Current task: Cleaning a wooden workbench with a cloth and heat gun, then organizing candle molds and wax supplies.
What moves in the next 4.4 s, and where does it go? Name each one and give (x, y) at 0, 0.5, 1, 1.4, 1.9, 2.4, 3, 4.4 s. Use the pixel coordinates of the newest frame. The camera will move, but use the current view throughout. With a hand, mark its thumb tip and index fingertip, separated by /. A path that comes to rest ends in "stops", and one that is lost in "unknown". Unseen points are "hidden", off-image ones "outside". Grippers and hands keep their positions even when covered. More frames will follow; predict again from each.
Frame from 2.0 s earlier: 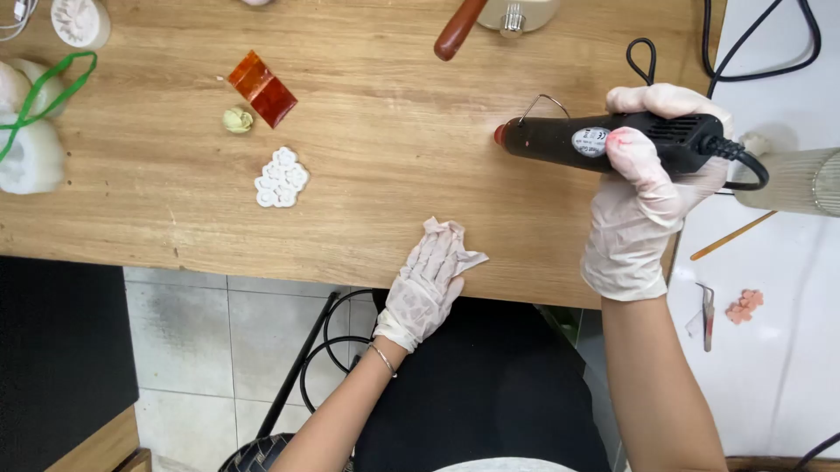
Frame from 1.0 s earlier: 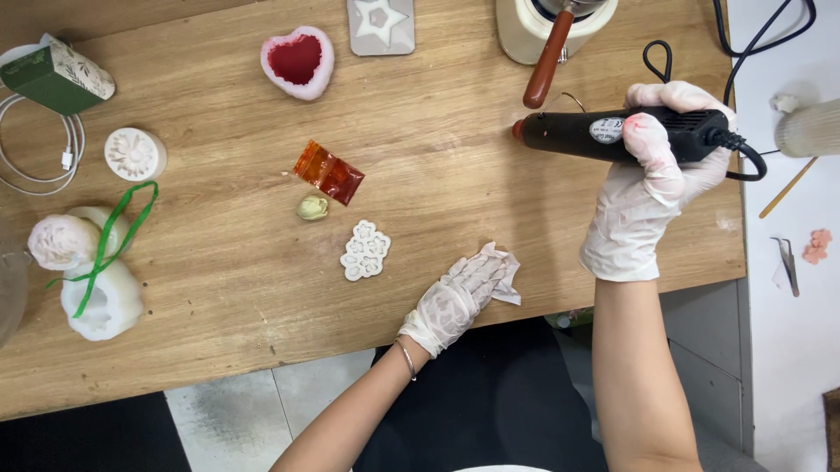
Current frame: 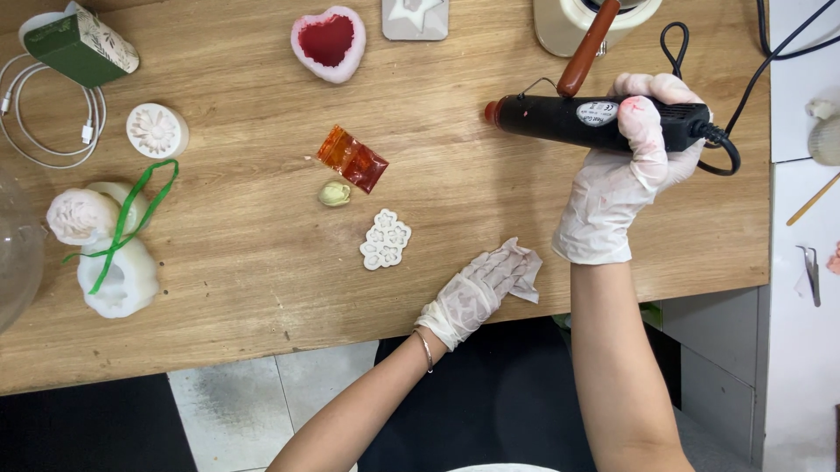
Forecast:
black heat gun: (597, 121) (610, 117) (733, 182) (824, 213) (768, 180) (731, 179) (714, 177) (833, 235)
white wiping cloth: (521, 270) (520, 267) (486, 85) (493, 95) (557, 159) (536, 256) (538, 256) (584, 203)
left hand: (499, 289)/(522, 261) (495, 284)/(512, 261) (475, 119)/(488, 65) (471, 114)/(509, 70) (541, 170)/(570, 141) (519, 272)/(542, 245) (519, 271)/(541, 246) (569, 216)/(598, 181)
right hand: (627, 106)/(665, 92) (645, 100)/(680, 89) (788, 182)/(825, 164) outside (822, 186)/outside (762, 173)/(813, 161) (745, 171)/(793, 159) outside

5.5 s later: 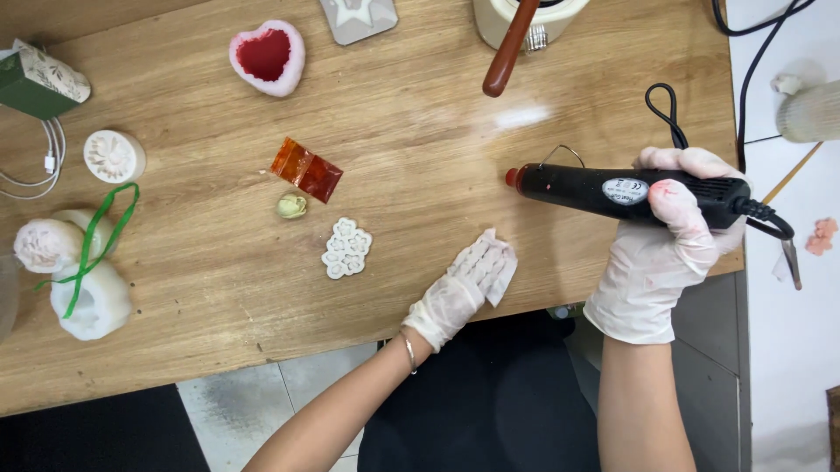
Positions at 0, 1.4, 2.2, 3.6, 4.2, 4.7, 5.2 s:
black heat gun: (627, 193) (554, 201) (664, 231) (652, 250) (608, 279) (669, 321) (677, 316)
white wiping cloth: (497, 266) (484, 282) (516, 164) (504, 291) (475, 317) (472, 310) (477, 310)
left hand: (484, 280)/(504, 251) (475, 295)/(496, 272) (497, 186)/(519, 147) (482, 306)/(507, 282) (455, 338)/(480, 312) (451, 333)/(479, 307) (471, 339)/(478, 304)
right hand: (659, 189)/(696, 173) (584, 195)/(624, 173) (712, 236)/(753, 220) (680, 265)/(730, 244) (631, 287)/(668, 267) (692, 326)/(728, 313) (701, 326)/(751, 320)

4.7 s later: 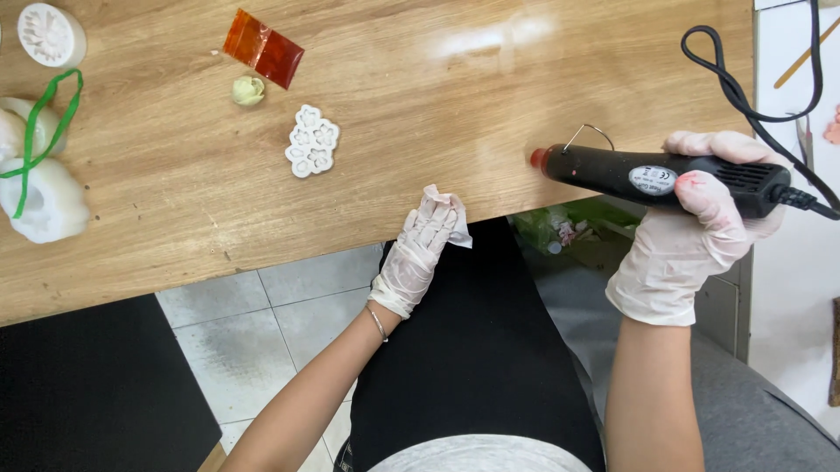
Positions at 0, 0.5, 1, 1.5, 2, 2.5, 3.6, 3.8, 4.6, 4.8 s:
black heat gun: (658, 178) (669, 180) (696, 183) (749, 210) (745, 170) (639, 115) outside outside outside outside
white wiping cloth: (448, 215) (452, 214) (493, 168) (543, 196) (426, 65) (452, 71) (338, 120) (282, 75) (246, 169) (238, 196)
flat white multi-flower mold: (311, 142) (311, 142) (311, 142) (311, 142) (311, 142) (311, 142) (247, 108) (185, 76) (105, 46) (105, 46)
pale green wax flower bud: (248, 90) (248, 90) (248, 90) (248, 90) (248, 90) (248, 90) (214, 94) (152, 70) (92, 46) (92, 46)
orange-red dye packet: (262, 49) (262, 49) (262, 49) (262, 49) (262, 49) (262, 49) (212, 27) outside outside outside
left hand: (426, 242)/(454, 211) (447, 247)/(453, 206) (497, 199)/(496, 154) (533, 231)/(552, 184) (452, 92)/(432, 41) (468, 106)/(454, 58) (337, 151)/(328, 104) (291, 108)/(267, 63) (238, 202)/(237, 157) (245, 224)/(230, 184)
right hand: (684, 178)/(728, 156) (696, 186)/(754, 170) (717, 197)/(782, 183) (779, 229)/outside (788, 196)/(835, 163) (667, 127)/(733, 92) outside outside outside outside

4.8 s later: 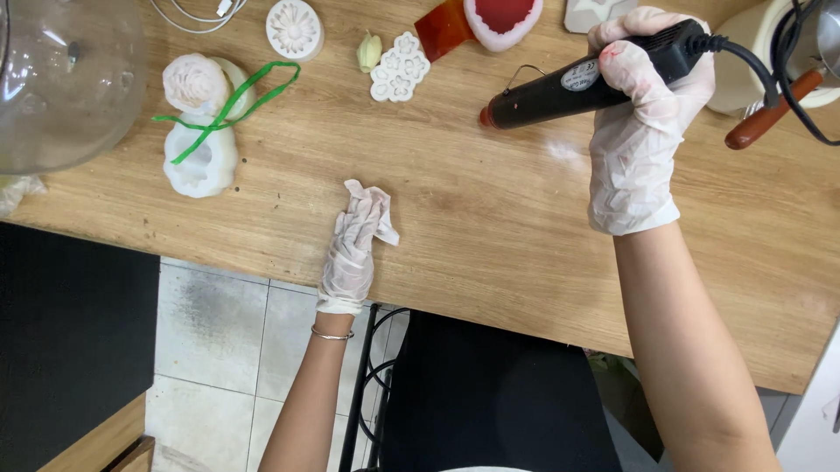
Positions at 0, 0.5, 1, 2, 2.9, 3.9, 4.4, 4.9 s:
black heat gun: (591, 83) (537, 81) (517, 107) (517, 103) (689, 143) (674, 185) (507, 166) (465, 173)
white wiping cloth: (375, 211) (377, 209) (380, 210) (364, 138) (553, 163) (456, 247) (394, 277) (391, 290)
left hand: (365, 237)/(378, 200) (386, 234)/(379, 199) (387, 232)/(381, 201) (365, 164)/(373, 135) (532, 184)/(555, 138) (432, 259)/(460, 235) (378, 297)/(399, 273) (380, 313)/(392, 285)
right hand: (612, 56)/(649, 29) (548, 57)/(584, 26) (526, 86)/(560, 53) (526, 84)/(552, 48) (716, 130)/(767, 111) (699, 178)/(745, 158) (520, 157)/(547, 123) (479, 158)/(502, 125)

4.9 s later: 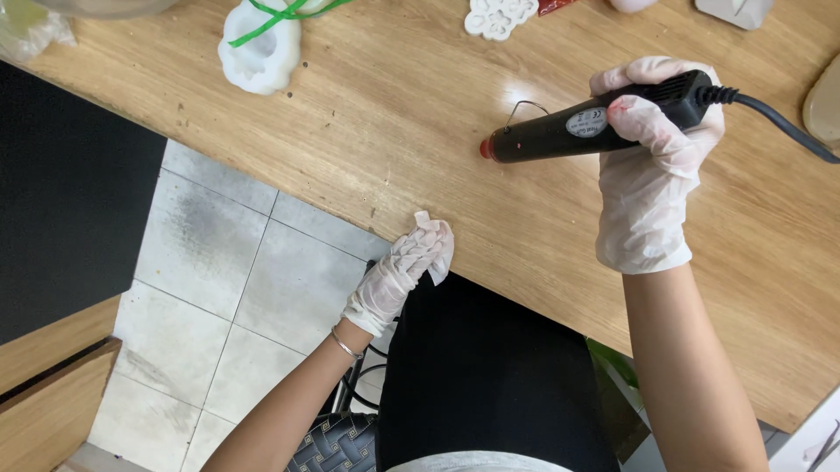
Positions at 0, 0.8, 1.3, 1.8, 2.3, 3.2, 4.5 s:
black heat gun: (596, 126) (641, 145) (657, 148) (818, 180) outside hidden outside
white wiping cloth: (436, 245) (439, 240) (450, 237) (606, 180) (617, 168) (617, 71) (637, 191)
left hand: (418, 267)/(439, 240) (417, 263)/(446, 235) (435, 260)/(457, 225) (596, 201)/(593, 152) (606, 187)/(634, 143) (609, 118)/(630, 66) (616, 208)/(642, 171)
right hand: (620, 111)/(661, 78) (663, 131)/(715, 104) (679, 138)/(730, 109) outside outside unknown

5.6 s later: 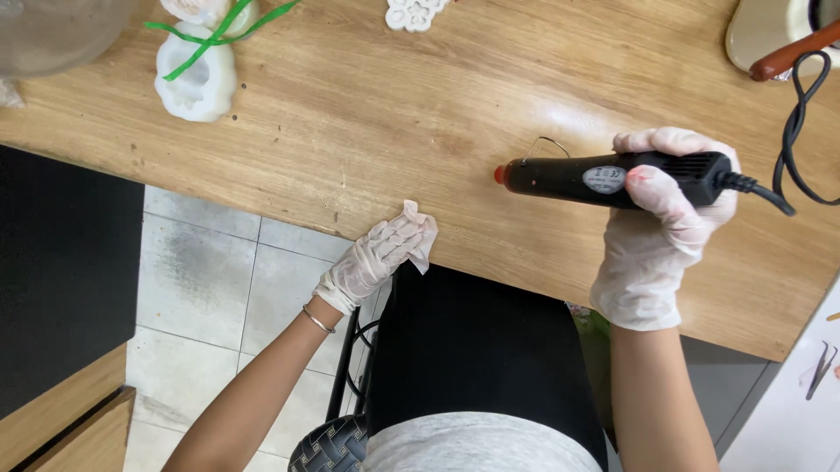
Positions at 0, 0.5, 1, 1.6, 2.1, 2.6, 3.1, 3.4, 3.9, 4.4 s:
black heat gun: (612, 180) (551, 181) (550, 196) (641, 227) (699, 244) (794, 275) (827, 283) outside (810, 314) (569, 259)
white wiping cloth: (417, 235) (399, 237) (398, 237) (398, 226) (429, 188) (597, 234) (616, 207) (509, 140) (529, 171) (361, 177)
left hand: (400, 255)/(423, 232) (380, 256)/(399, 238) (383, 254)/(403, 235) (397, 248)/(405, 223) (441, 204)/(431, 171) (562, 238)/(594, 210) (579, 219)/(614, 188) (512, 182)/(523, 140) (514, 201)/(536, 175) (369, 203)/(365, 169)
right hand: (638, 178)/(682, 149) (569, 178)/(608, 152) (564, 201)/(605, 174) (666, 234)/(709, 214) (739, 248)/(780, 229) outside outside outside outside (599, 268)/(640, 246)

